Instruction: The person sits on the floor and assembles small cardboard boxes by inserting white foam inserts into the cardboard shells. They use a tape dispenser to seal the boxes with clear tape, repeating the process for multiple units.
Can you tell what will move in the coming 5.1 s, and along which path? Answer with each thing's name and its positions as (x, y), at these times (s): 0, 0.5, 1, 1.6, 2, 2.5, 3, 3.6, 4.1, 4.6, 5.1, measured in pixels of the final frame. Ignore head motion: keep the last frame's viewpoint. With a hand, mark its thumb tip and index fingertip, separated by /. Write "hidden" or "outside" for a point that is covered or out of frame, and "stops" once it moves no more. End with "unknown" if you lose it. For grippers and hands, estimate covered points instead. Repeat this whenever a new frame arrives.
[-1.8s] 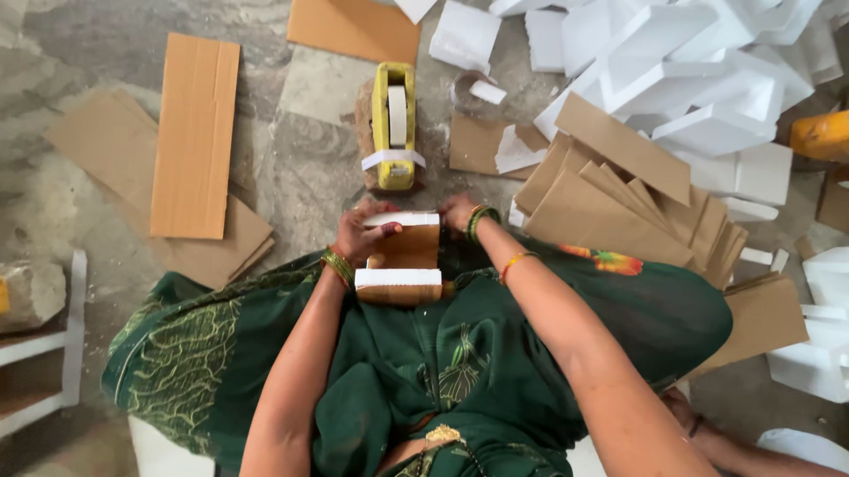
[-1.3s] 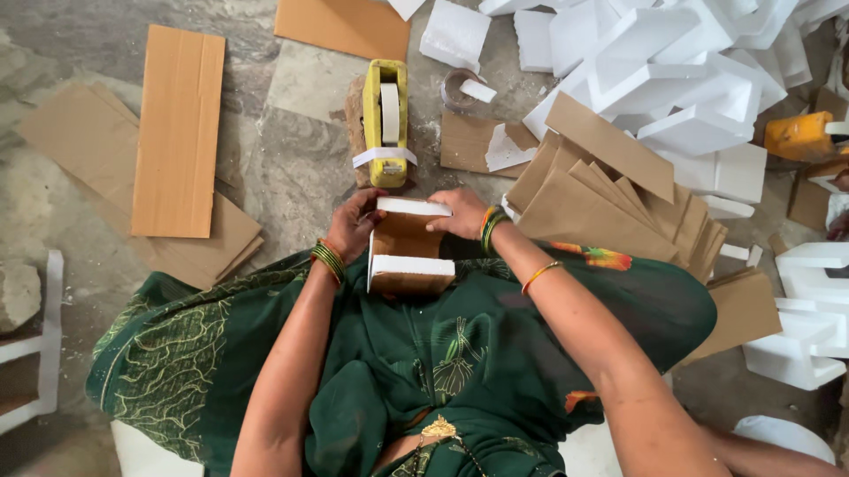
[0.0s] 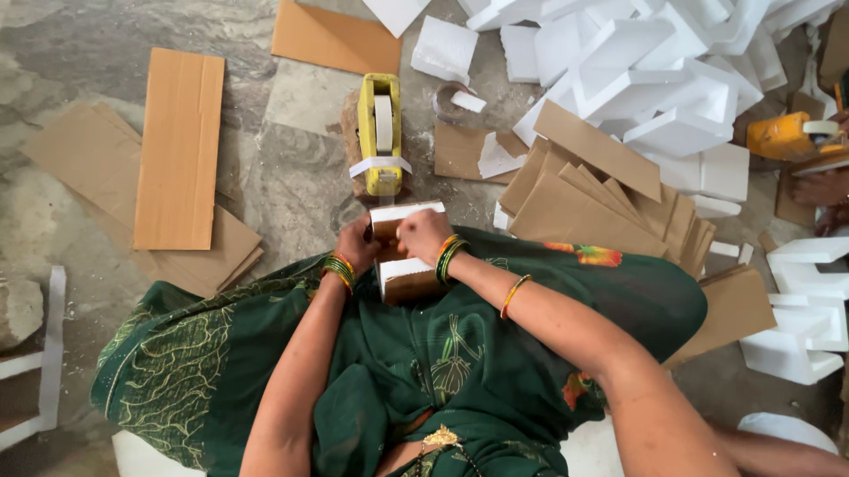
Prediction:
cardboard-wrapped foam box: (409, 252) (416, 257) (418, 260) (393, 252) (376, 228) (379, 226) (382, 224) (384, 242) (406, 246) (423, 303) (438, 312)
left hand: (381, 241)/(383, 218) (390, 241)/(387, 221) (391, 243)/(386, 213) (377, 268)/(362, 252) (361, 248)/(326, 236) (369, 246)/(366, 242) (367, 250)/(360, 237) (370, 269)/(356, 251) (372, 272)/(343, 237) (383, 312)/(414, 305) (410, 308)/(432, 288)
right hand: (399, 227)/(402, 233) (389, 214)/(405, 202) (395, 202)/(409, 207) (374, 148)/(385, 148) (369, 274)/(373, 275) (394, 273)/(398, 261) (435, 169)/(424, 171) (383, 188)/(382, 196) (397, 190)/(391, 195) (450, 250)/(438, 241) (432, 256)/(427, 238)

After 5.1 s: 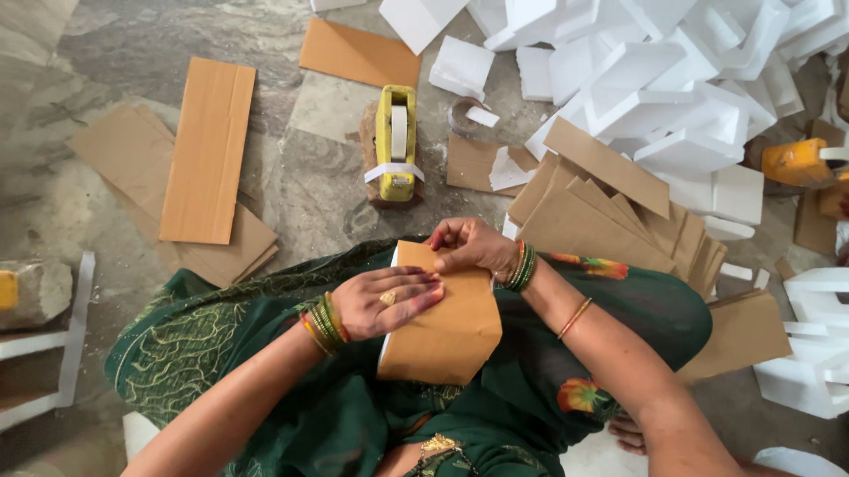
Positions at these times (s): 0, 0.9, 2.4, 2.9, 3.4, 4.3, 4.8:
cardboard-wrapped foam box: (440, 315) (437, 297) hidden hidden hidden hidden hidden
short orange cardboard sheet: (359, 54) (359, 54) (359, 54) (364, 21) (354, 173) (307, 170) (269, 156)
long orange cardboard sheet: (207, 151) (207, 151) (247, 153) (248, 146) (252, 181) stops
white U-shaped foam insert: (639, 90) (639, 90) (639, 90) (639, 90) (639, 90) (505, 131) (405, 235)
left hand: (413, 307)/(435, 288) (410, 282)/(426, 263) (278, 201)/(225, 197) (291, 189)/(262, 172) (342, 199)/(334, 216) (310, 208)/(301, 194) (270, 198)/(262, 189)
right hand: (438, 262)/(434, 245) (443, 215)/(433, 217) (394, 87)/(398, 63) (395, 44)/(398, 30) (417, 210)/(411, 214) (539, 181)/(530, 145) (417, 281)/(400, 252)

